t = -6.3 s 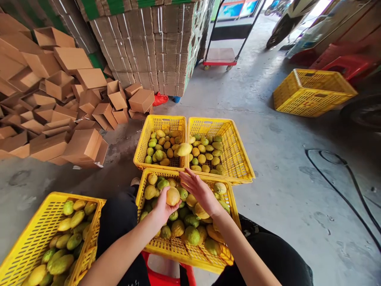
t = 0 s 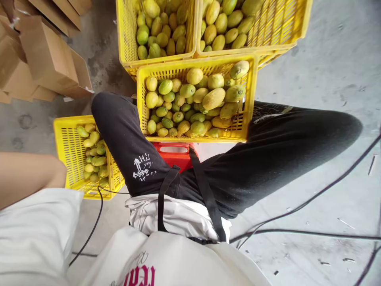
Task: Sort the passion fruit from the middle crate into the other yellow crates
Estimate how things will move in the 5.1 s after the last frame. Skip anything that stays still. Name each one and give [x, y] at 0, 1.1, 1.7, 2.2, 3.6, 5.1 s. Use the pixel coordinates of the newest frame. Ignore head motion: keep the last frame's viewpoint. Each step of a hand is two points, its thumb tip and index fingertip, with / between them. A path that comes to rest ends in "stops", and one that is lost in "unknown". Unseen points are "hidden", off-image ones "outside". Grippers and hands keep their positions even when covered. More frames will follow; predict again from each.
small green passion fruit: hidden hidden [169, 108] [178, 51] [183, 50] [191, 39]
large yellow-green passion fruit: hidden hidden [179, 112] [232, 59] [220, 45] [233, 34]

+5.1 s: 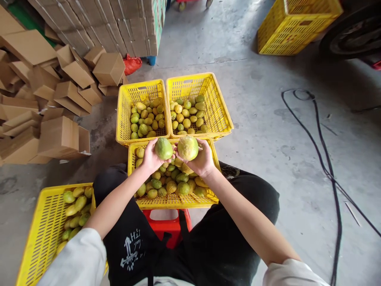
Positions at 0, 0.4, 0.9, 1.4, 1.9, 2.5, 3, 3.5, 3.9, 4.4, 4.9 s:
left hand: [158, 138]/[168, 144] [156, 134]/[168, 141] [152, 135]/[164, 136] [156, 134]/[166, 140] [157, 135]/[166, 136] [155, 137]/[164, 137] [155, 139]/[165, 137] [155, 134]/[162, 138] [151, 137]/[162, 137] [155, 136]/[165, 140] [158, 136]/[167, 132]
right hand: [195, 138]/[184, 138] [199, 133]/[188, 136] [200, 135]/[189, 133] [194, 137]/[183, 138] [192, 137]/[189, 135] [196, 138]/[192, 133] [198, 135]/[187, 135] [200, 135]/[185, 135] [199, 135]/[185, 135] [197, 137]/[184, 136] [199, 132]/[188, 135]

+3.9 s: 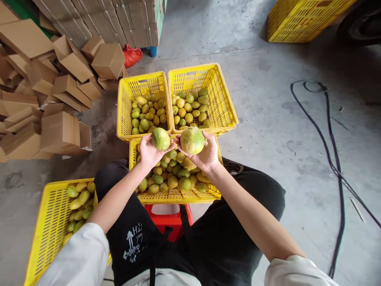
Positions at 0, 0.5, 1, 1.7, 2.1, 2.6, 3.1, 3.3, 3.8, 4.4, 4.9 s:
small green passion fruit: [161, 139] [163, 142] [165, 140] [166, 140] [165, 135] [165, 138] [164, 138] [166, 140] [163, 138] [165, 135] [168, 140]
large yellow-green passion fruit: [192, 141] [191, 142] [194, 140] [194, 138] [195, 133] [191, 140] [196, 140] [191, 144] [194, 135] [189, 137] [187, 139]
left hand: [152, 132]/[163, 132] [157, 131]/[167, 135] [159, 131]/[169, 127] [162, 131]/[169, 130] [156, 130]/[164, 123] [159, 131]/[168, 125] [165, 134]/[167, 122] [170, 138]/[170, 127] [162, 132]/[163, 124] [160, 131]/[163, 122] [168, 135]/[168, 129]
right hand: [203, 130]/[188, 130] [201, 132]/[187, 131] [203, 127]/[191, 130] [201, 127]/[189, 130] [207, 127]/[193, 123] [201, 131]/[190, 125] [203, 127]/[191, 126] [197, 130]/[188, 129] [203, 126]/[193, 127] [198, 132]/[185, 130] [190, 131]/[183, 132]

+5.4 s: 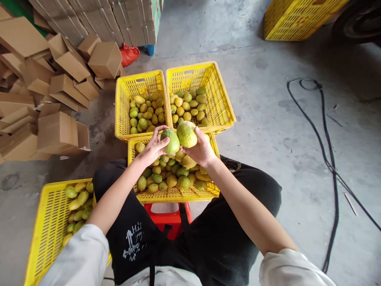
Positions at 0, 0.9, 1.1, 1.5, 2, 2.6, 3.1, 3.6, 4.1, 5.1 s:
large yellow-green passion fruit: [187, 134] [187, 136] [184, 140] [183, 135] [186, 141] [183, 143] [181, 142] [183, 142] [184, 138] [185, 141]
left hand: [170, 138]/[167, 129] [169, 136]/[167, 131] [169, 136]/[166, 135] [161, 133]/[163, 130] [171, 139]/[171, 138] [164, 132]/[167, 137] [165, 134]/[166, 134] [169, 137]/[168, 135] [167, 136]/[163, 133] [162, 134]/[166, 134]
right hand: [193, 127]/[182, 128] [189, 132]/[187, 125] [188, 136]/[185, 127] [191, 132]/[186, 126] [188, 131]/[182, 131] [183, 136]/[180, 135] [189, 136]/[182, 132] [183, 136]/[184, 133] [190, 135]/[188, 130] [192, 131]/[186, 132]

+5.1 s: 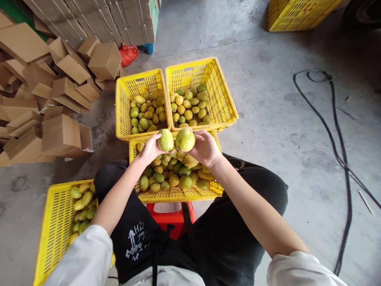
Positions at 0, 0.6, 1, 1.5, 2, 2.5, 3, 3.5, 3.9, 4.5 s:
left hand: [162, 133]/[166, 133] [169, 136]/[174, 138] [167, 133]/[169, 134] [164, 132]/[165, 134] [167, 135]/[170, 133] [164, 137]/[166, 131] [175, 144]/[169, 134] [169, 139]/[170, 136] [174, 139]/[171, 136] [162, 134]/[164, 135]
right hand: [192, 130]/[186, 131] [190, 129]/[183, 131] [188, 129]/[186, 127] [187, 136]/[181, 130] [184, 135]/[182, 131] [189, 131]/[186, 130] [183, 135]/[184, 133] [188, 132]/[185, 133] [181, 137]/[179, 135] [186, 136]/[182, 134]

